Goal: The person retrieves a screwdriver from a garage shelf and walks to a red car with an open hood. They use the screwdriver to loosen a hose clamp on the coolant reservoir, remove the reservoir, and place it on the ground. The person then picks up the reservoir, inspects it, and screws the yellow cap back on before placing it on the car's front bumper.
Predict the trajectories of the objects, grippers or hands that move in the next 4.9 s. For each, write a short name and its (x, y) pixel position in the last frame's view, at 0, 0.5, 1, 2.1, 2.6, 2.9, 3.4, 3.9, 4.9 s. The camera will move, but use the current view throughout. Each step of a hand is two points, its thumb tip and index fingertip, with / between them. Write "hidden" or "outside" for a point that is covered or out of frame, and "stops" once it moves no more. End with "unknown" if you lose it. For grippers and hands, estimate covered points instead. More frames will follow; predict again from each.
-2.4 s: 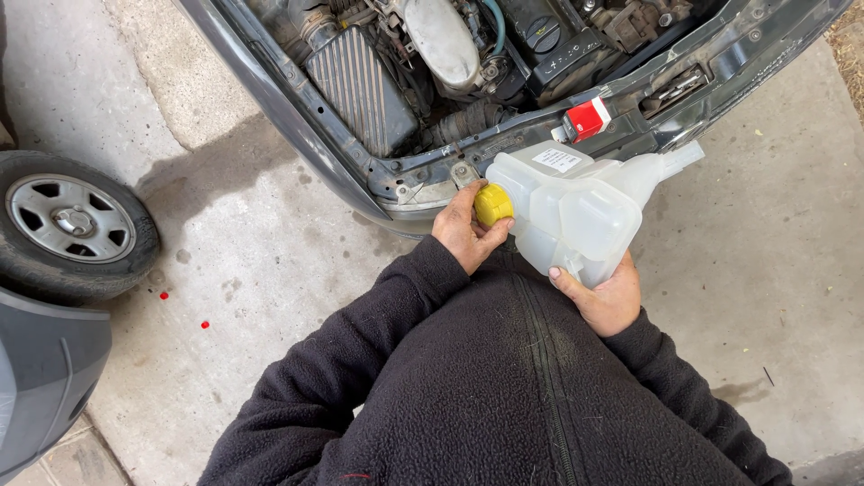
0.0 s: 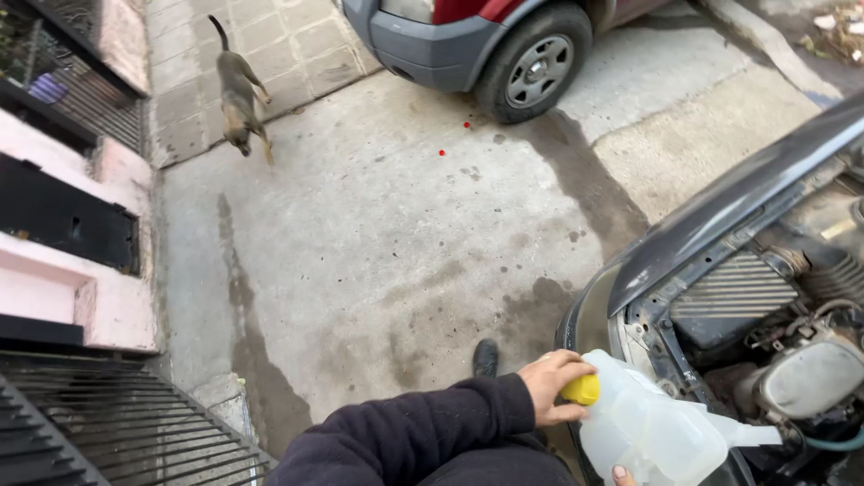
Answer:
translucent white coolant reservoir: hidden hidden hidden (397, 422) outside outside outside outside outside
yellow screw cap: (582, 387) (502, 369) (421, 369) (344, 479) outside outside outside outside outside
left hand: (587, 415)/(590, 366) (513, 388)/(501, 346) (436, 401)/(425, 350) (363, 483)/(326, 467) outside outside outside outside outside

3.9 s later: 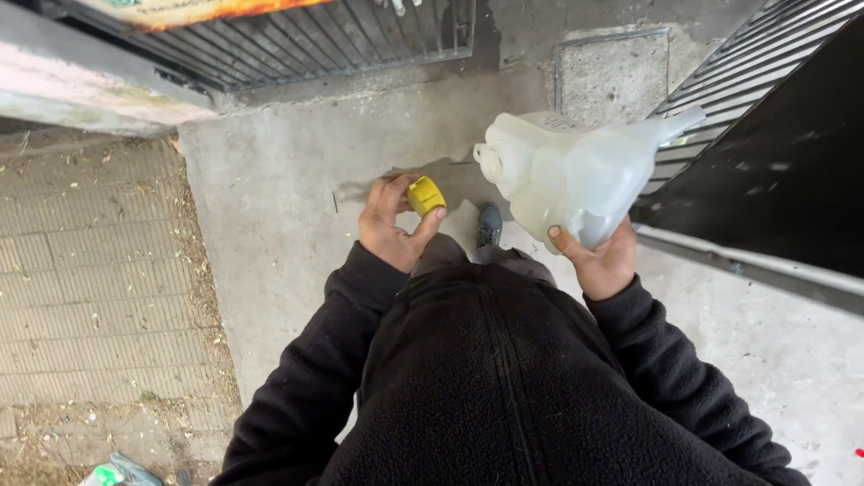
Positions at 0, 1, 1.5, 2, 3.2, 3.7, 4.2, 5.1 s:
translucent white coolant reservoir: (572, 177) outside hidden hidden hidden hidden hidden hidden
yellow screw cap: (425, 197) outside hidden hidden hidden hidden hidden hidden
left hand: (442, 210)/(419, 175) outside unknown
right hand: (552, 237)/(585, 201) outside unknown

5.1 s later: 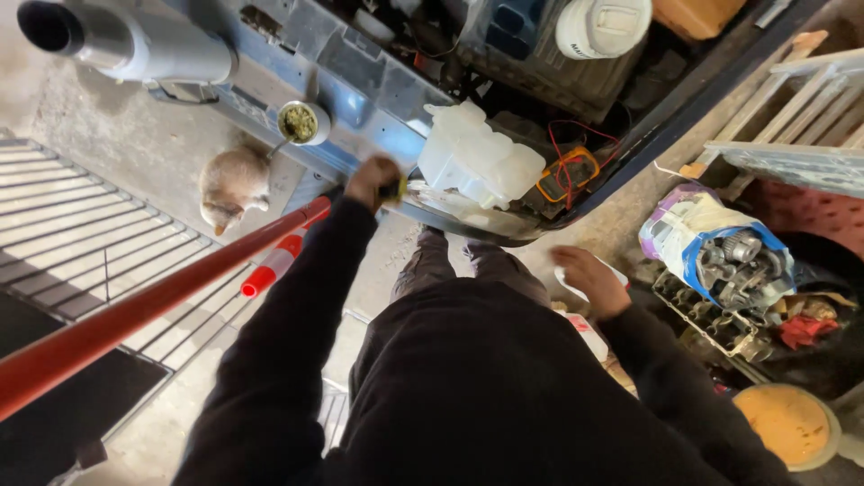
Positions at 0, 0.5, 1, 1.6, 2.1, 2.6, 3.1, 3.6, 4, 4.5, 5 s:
yellow screw cap: (393, 189) hidden hidden hidden outside outside outside (473, 461) (457, 464) (459, 473) (469, 448)
small white cardboard box with red and blue corner: hidden hidden hidden hidden hidden outside (493, 400) (541, 386) (517, 412) (518, 413) (528, 364)
left hand: (388, 175)/(395, 174) (328, 376)/(335, 361) (352, 378)/(349, 359) (381, 433)/(368, 413) outside outside outside/(459, 458) (524, 469)/(492, 420) (505, 469)/(477, 429) (503, 473)/(477, 430) (509, 446)/(485, 396)
right hand: (558, 273)/(545, 258) (573, 360)/(575, 330) (477, 333)/(470, 303) (430, 356)/(427, 336) (448, 364)/(447, 341) (449, 391)/(438, 367) (519, 436)/(493, 370) (543, 395)/(539, 327) (531, 427)/(521, 343) (575, 389)/(524, 330) (590, 318)/(532, 326)

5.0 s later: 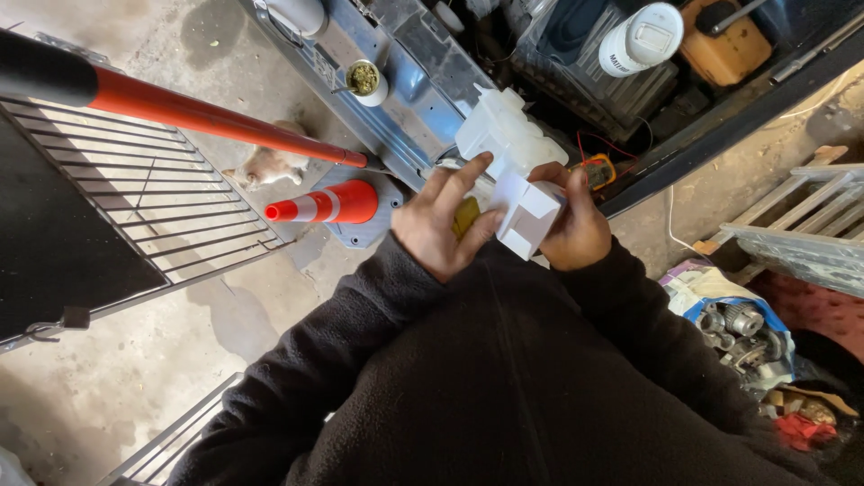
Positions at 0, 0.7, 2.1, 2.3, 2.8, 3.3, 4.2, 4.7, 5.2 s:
yellow screw cap: (466, 216) (472, 239) (487, 204) (499, 199) (492, 213) hidden hidden hidden hidden
small white cardboard box with red and blue corner: (525, 215) (522, 200) (497, 214) (506, 207) (499, 222) (505, 210) (425, 107) (450, 63) (459, 63)
left hand: (501, 214)/(491, 170) (494, 233)/(495, 207) (463, 178)/(459, 169) (469, 224)/(468, 204) (467, 231)/(484, 178) (481, 221)/(479, 197) (419, 117)/(401, 105) (444, 71)/(436, 73) (424, 179)/(418, 179)
right hand: (588, 169)/(537, 178) (578, 178)/(544, 166) (538, 195)/(510, 180) (560, 182)/(512, 167) (541, 189)/(506, 185) (547, 183)/(512, 178) (524, 209)/(523, 190) (560, 282)/(561, 270) (574, 416)/(574, 403)

